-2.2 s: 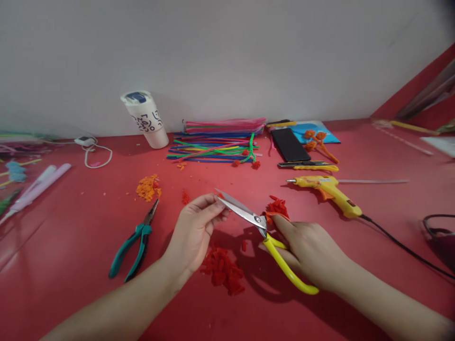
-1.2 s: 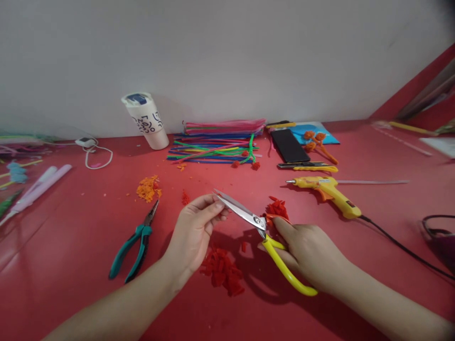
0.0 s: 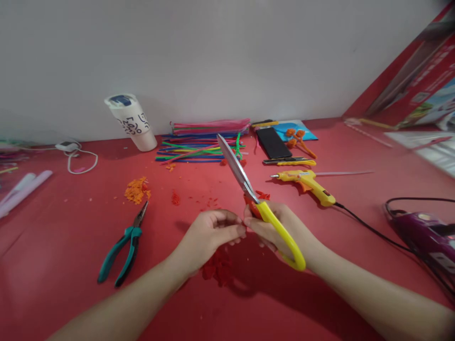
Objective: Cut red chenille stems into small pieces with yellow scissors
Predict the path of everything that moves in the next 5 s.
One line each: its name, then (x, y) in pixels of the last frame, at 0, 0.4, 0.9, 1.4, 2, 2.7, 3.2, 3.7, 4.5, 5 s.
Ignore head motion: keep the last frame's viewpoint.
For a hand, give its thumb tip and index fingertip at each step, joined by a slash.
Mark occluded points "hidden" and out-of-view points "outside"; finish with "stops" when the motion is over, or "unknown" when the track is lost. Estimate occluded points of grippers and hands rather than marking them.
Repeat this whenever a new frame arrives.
yellow-handled scissors: (257, 201) (251, 212) (248, 215) (247, 216) (246, 216) (248, 216) (268, 195) (260, 202) (245, 215) (245, 216)
small red chenille piece: (244, 224) (216, 199) (204, 188) (203, 189) (202, 188) (208, 192) (245, 224) (245, 227) (203, 190) (202, 189)
left hand: (247, 228)/(247, 229) (221, 204)/(218, 203) (207, 193)/(207, 193) (207, 194)/(207, 195) (208, 195)/(208, 196) (209, 195)/(209, 196) (245, 229)/(246, 232) (249, 232)/(247, 231) (207, 196)/(206, 197) (207, 196)/(206, 197)
right hand: (244, 222)/(250, 226) (247, 228)/(258, 221) (251, 227)/(263, 223) (247, 231)/(260, 226) (247, 229)/(259, 225) (248, 229)/(262, 229) (248, 217)/(248, 223) (246, 222)/(256, 228) (249, 226)/(259, 222) (249, 226)/(258, 222)

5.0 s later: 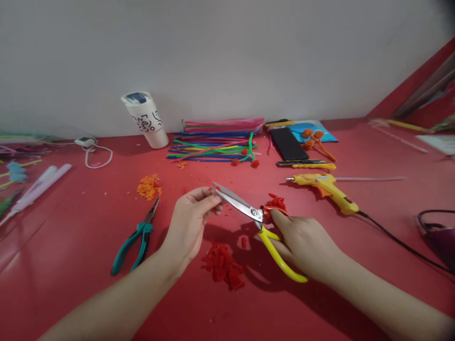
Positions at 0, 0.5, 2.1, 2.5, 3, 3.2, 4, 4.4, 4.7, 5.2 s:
yellow-handled scissors: (259, 219) (259, 219) (285, 201) (286, 198) (291, 190) (284, 199) (263, 215) stops
small red chenille piece: (216, 189) (216, 189) (263, 233) (260, 227) (248, 216) (243, 212) (224, 196) (220, 192) stops
left hand: (221, 197)/(221, 198) (221, 195)/(220, 195) (262, 234)/(261, 236) (261, 233)/(256, 235) (233, 205)/(232, 216) (244, 217)/(244, 218) (229, 198)/(227, 198) (224, 197)/(222, 196) stops
right hand: (263, 230)/(272, 227) (262, 233)/(273, 230) (264, 218)/(275, 234) (263, 222)/(267, 227) (282, 205)/(288, 213) (272, 218)/(275, 223) (265, 229)/(275, 223) (261, 234)/(276, 230) stops

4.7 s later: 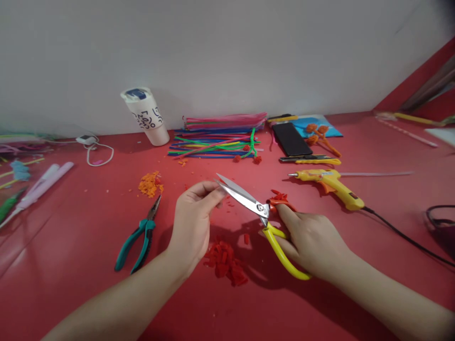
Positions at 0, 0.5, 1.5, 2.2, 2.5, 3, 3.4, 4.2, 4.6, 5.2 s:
yellow-handled scissors: (264, 213) (264, 213) (290, 199) (291, 185) (296, 181) (279, 199) (258, 216) (276, 204) (266, 213) (259, 212)
small red chenille piece: (222, 188) (221, 185) (256, 217) hidden hidden hidden hidden hidden hidden hidden
small red chenille piece: (247, 239) (247, 239) (247, 239) (247, 239) (248, 235) (249, 228) (251, 230) (256, 219) (226, 188) (219, 185)
left hand: (225, 192)/(224, 192) (224, 191)/(223, 193) (251, 217)/(254, 221) (238, 220)/(243, 220) (249, 240)/(249, 248) (252, 225)/(252, 210) (254, 235)/(255, 212) (259, 224)/(256, 225) (229, 196)/(224, 192) (220, 190)/(220, 190)
right hand: (265, 230)/(280, 225) (266, 228)/(280, 224) (271, 216)/(273, 220) (290, 200)/(302, 206) (294, 195)/(295, 200) (269, 217)/(268, 217) (254, 234)/(256, 231) (261, 221)/(270, 223) (259, 230)/(273, 224) (261, 225)/(274, 218)

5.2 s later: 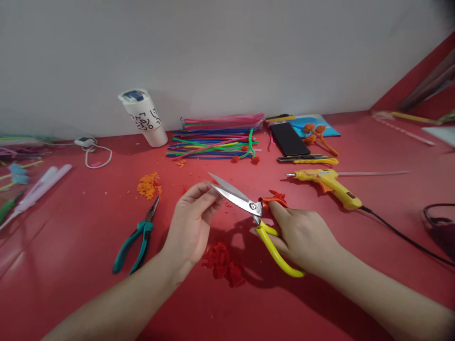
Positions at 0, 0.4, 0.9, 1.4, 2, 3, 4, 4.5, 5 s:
yellow-handled scissors: (257, 212) (256, 212) (257, 212) (275, 200) (271, 208) (258, 210) (258, 208) (268, 212) (274, 215)
small red chenille piece: (215, 187) (213, 187) (213, 185) (248, 208) (254, 218) (214, 188) (214, 186) (257, 227) (257, 227)
left hand: (217, 191)/(217, 191) (216, 191)/(216, 191) (216, 190)/(215, 190) (246, 212)/(249, 213) (258, 223)/(255, 222) (219, 193)/(221, 192) (219, 190)/(220, 188) (259, 235)/(264, 233) (259, 234)/(260, 236)
right hand: (258, 225)/(271, 218) (258, 225)/(272, 220) (260, 225)/(274, 222) (259, 214)/(260, 217) (259, 222)/(270, 224) (260, 224)/(276, 219) (265, 219)/(279, 218) (256, 225)/(266, 230) (262, 228)/(269, 230)

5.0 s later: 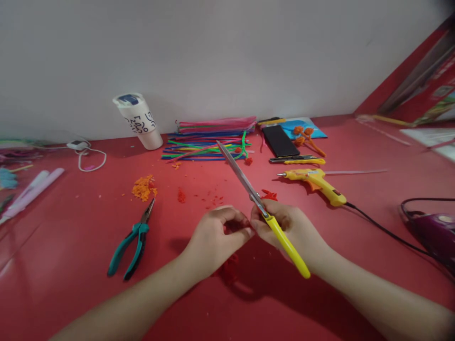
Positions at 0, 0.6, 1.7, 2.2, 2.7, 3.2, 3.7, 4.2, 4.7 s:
yellow-handled scissors: (264, 212) (251, 207) (252, 210) (251, 210) (248, 212) (249, 212) (249, 212) (250, 210) (261, 208)
small red chenille piece: (248, 224) (214, 193) (211, 186) (208, 185) (205, 184) (205, 184) (205, 184) (205, 183) (223, 193)
left hand: (250, 230)/(252, 233) (218, 195)/(217, 195) (213, 192)/(213, 194) (210, 189)/(211, 190) (209, 189)/(211, 192) (209, 189)/(211, 191) (210, 189)/(210, 191) (208, 190)/(209, 189) (224, 198)/(223, 198)
right hand: (254, 225)/(260, 227) (251, 219)/(264, 216) (253, 222)/(271, 218) (254, 222)/(267, 216) (250, 222)/(264, 219) (250, 224)/(264, 219) (251, 222)/(264, 218) (251, 222)/(266, 218) (254, 217)/(263, 223)

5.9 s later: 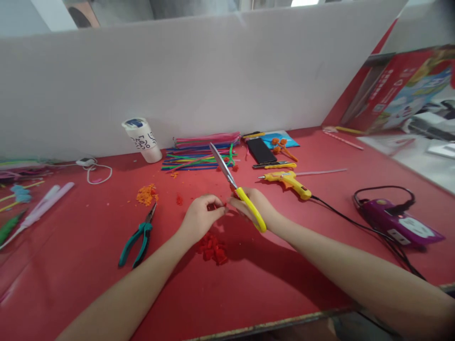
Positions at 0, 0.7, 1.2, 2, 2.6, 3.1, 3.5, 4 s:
yellow-handled scissors: (236, 188) (241, 197) (241, 199) (234, 211) (232, 208) (238, 213) stops
small red chenille piece: (225, 205) (226, 210) (228, 214) (231, 219) (201, 195) (201, 194) stops
left hand: (228, 210)/(226, 213) (225, 212)/(223, 214) (210, 213)/(222, 201) (228, 223)/(232, 223) (204, 199)/(201, 197) stops
right hand: (231, 202)/(237, 207) (238, 209)/(242, 211) (240, 213)/(245, 215) (232, 221)/(244, 222) (235, 216)/(244, 213) (241, 222)/(247, 216) stops

